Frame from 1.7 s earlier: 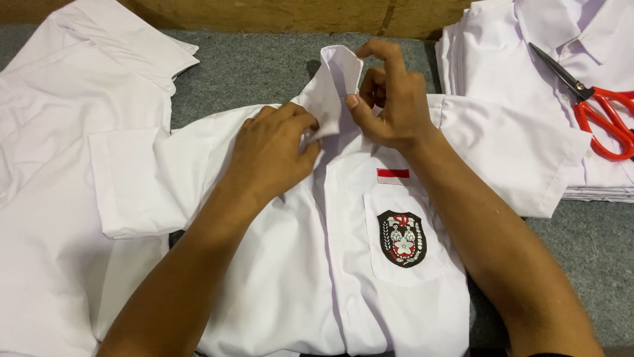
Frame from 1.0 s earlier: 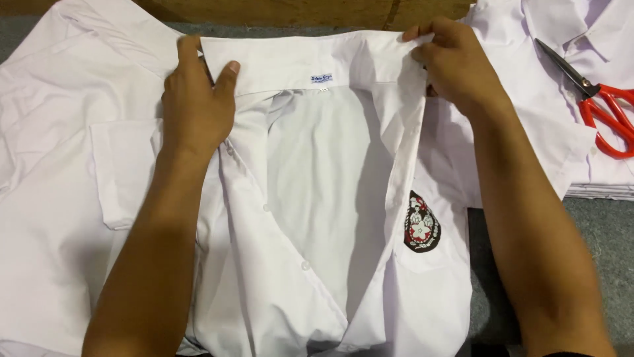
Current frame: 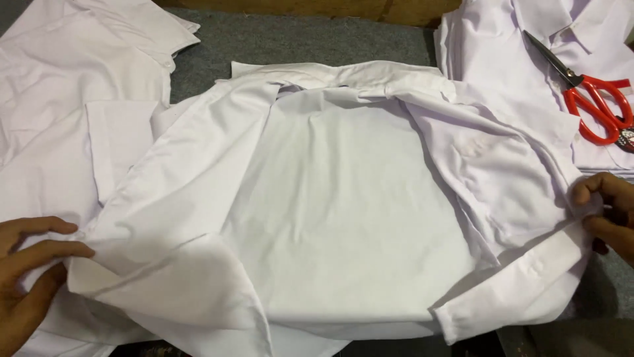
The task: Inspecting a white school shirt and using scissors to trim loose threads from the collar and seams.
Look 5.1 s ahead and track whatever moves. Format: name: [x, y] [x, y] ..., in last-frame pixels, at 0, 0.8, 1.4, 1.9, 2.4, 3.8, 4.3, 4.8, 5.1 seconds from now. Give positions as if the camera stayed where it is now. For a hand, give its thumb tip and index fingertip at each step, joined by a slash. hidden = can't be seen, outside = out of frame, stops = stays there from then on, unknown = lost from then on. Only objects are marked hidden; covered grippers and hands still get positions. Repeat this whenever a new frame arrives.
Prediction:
white school shirt with badge: [337, 208] [335, 215] [341, 213] [339, 201] [338, 191] [332, 163] [333, 189] [333, 189] [329, 195]
left hand: [60, 263]/[85, 251] [119, 332]/[127, 312] [222, 156]/[181, 135] [193, 101]/[177, 87] [171, 82]/[109, 22] unknown
right hand: [591, 224]/[578, 203] [576, 318]/[590, 336] [484, 141]/[521, 101] [510, 66]/[516, 61] unknown

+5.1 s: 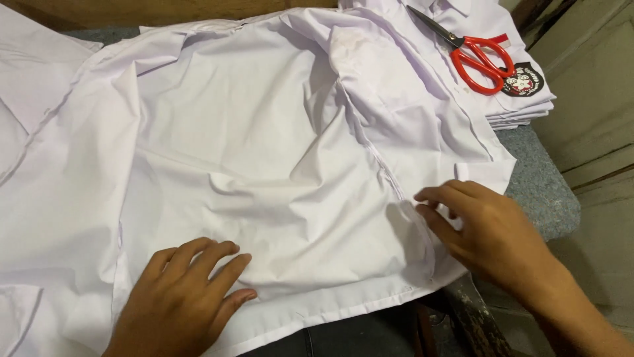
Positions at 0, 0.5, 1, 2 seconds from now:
white school shirt with badge: [258, 183] [250, 178] [246, 177] [244, 167]
left hand: [252, 289]/[242, 259] [152, 291]/[140, 297] [327, 224]/[337, 209] [330, 220]/[334, 186]
right hand: [423, 213]/[419, 200] [359, 229]/[354, 201] [364, 225]/[349, 208] [369, 232]/[346, 224]

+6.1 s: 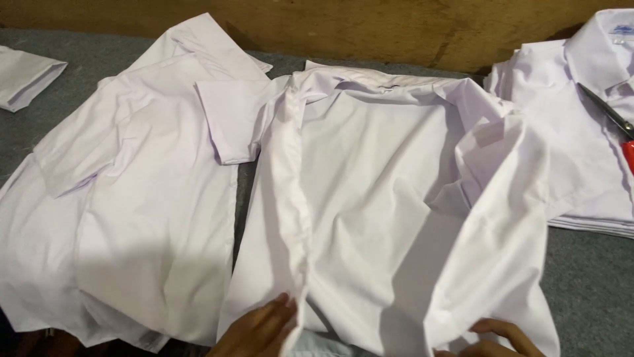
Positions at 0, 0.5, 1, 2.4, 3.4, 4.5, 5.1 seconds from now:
white school shirt with badge: [376, 228] [388, 217] [378, 208] [372, 201] [377, 208] [376, 208] [386, 189]
right hand: [464, 351]/[431, 344] [524, 185]/[507, 174] [475, 64]/[477, 65] [433, 75]/[429, 74] [399, 96]/[402, 84] [412, 88]/[409, 89] [536, 31]/[532, 33]

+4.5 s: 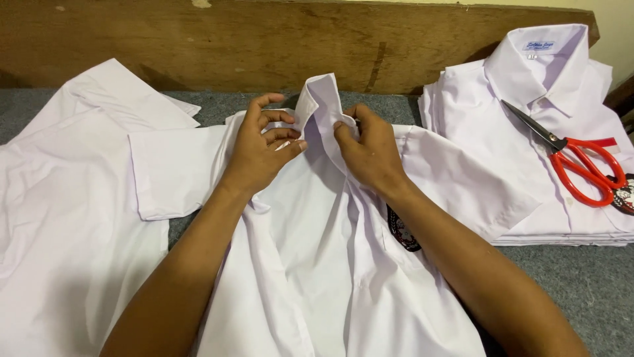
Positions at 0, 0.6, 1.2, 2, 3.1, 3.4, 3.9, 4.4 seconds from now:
white school shirt with badge: [322, 258] [328, 239] [332, 237] [333, 245] [323, 257] stops
left hand: [302, 143]/[279, 99] [219, 90]/[207, 71] [229, 106]/[205, 57] [237, 110]/[240, 91] [274, 108]/[267, 99] [267, 107]/[262, 97] [267, 108]/[258, 95] [271, 109]/[266, 96]
right hand: [341, 126]/[340, 126] [448, 62]/[444, 64] [461, 84]/[454, 63] [450, 76]/[459, 60] [309, 134]/[309, 129] [333, 103]/[334, 111] [559, 21]/[539, 32] [312, 131]/[319, 137]

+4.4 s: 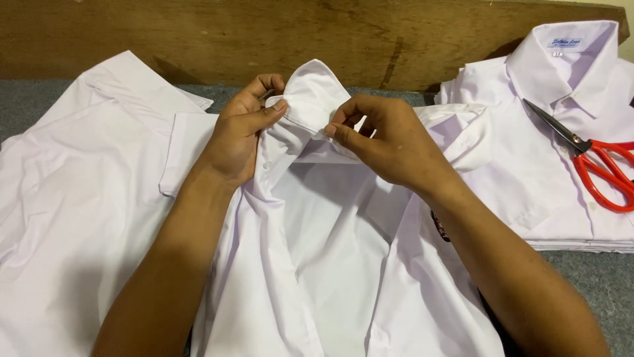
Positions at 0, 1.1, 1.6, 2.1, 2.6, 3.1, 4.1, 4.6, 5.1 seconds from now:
white school shirt with badge: [337, 258] [338, 260] [336, 260] [340, 260] [336, 260] [338, 250] [337, 232] [337, 233] [336, 244]
left hand: [286, 104]/[281, 91] [294, 115]/[297, 94] [296, 110]/[302, 100] [318, 138]/[320, 128] [305, 137]/[310, 118] [269, 103]/[269, 95] [220, 65]/[223, 82] [238, 67]/[247, 57] [264, 90]/[268, 91]
right hand: [328, 127]/[334, 133] [391, 71]/[396, 87] [338, 128]/[334, 123] [327, 142]/[331, 140] [375, 91]/[365, 119] [423, 100]/[448, 90] [474, 59]/[465, 54] [456, 48]/[460, 49] [452, 69]/[442, 64]

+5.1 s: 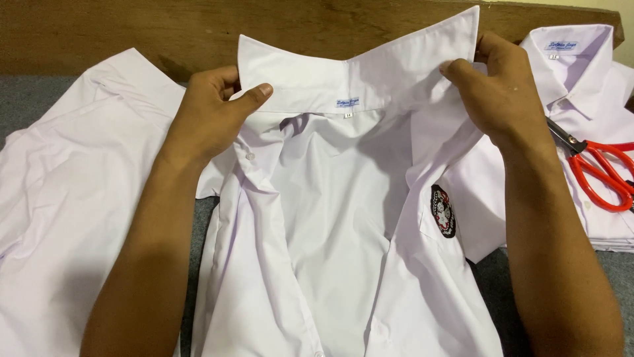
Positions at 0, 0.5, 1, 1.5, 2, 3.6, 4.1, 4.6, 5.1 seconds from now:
left hand: [269, 86]/[273, 88] [257, 127]/[257, 90] [233, 102]/[242, 95] [215, 107]/[241, 93] [338, 139]/[373, 123] [344, 178]/[354, 164] [329, 169]/[337, 182] unknown
right hand: [452, 68]/[442, 63] [442, 94]/[437, 71] [451, 97]/[444, 94] [469, 87]/[441, 92] [476, 95]/[440, 90] [451, 93]/[424, 92] [441, 104]/[417, 104] [438, 107]/[414, 105] [425, 118]/[417, 97]

